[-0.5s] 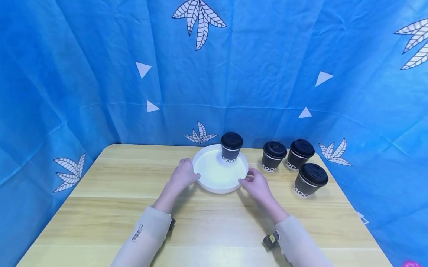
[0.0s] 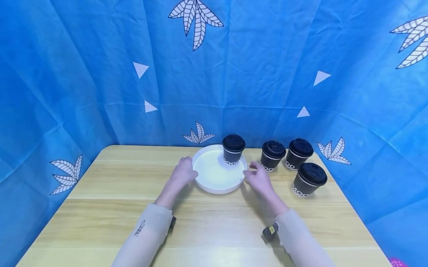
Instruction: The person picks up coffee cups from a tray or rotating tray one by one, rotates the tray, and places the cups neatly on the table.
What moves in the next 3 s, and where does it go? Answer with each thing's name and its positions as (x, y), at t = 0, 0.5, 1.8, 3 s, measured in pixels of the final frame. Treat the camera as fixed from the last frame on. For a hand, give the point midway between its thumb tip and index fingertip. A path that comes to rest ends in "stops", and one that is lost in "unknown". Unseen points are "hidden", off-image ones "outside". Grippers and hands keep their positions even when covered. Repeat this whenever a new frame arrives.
black lidded coffee cup: (233, 150) (236, 152) (238, 158) hidden

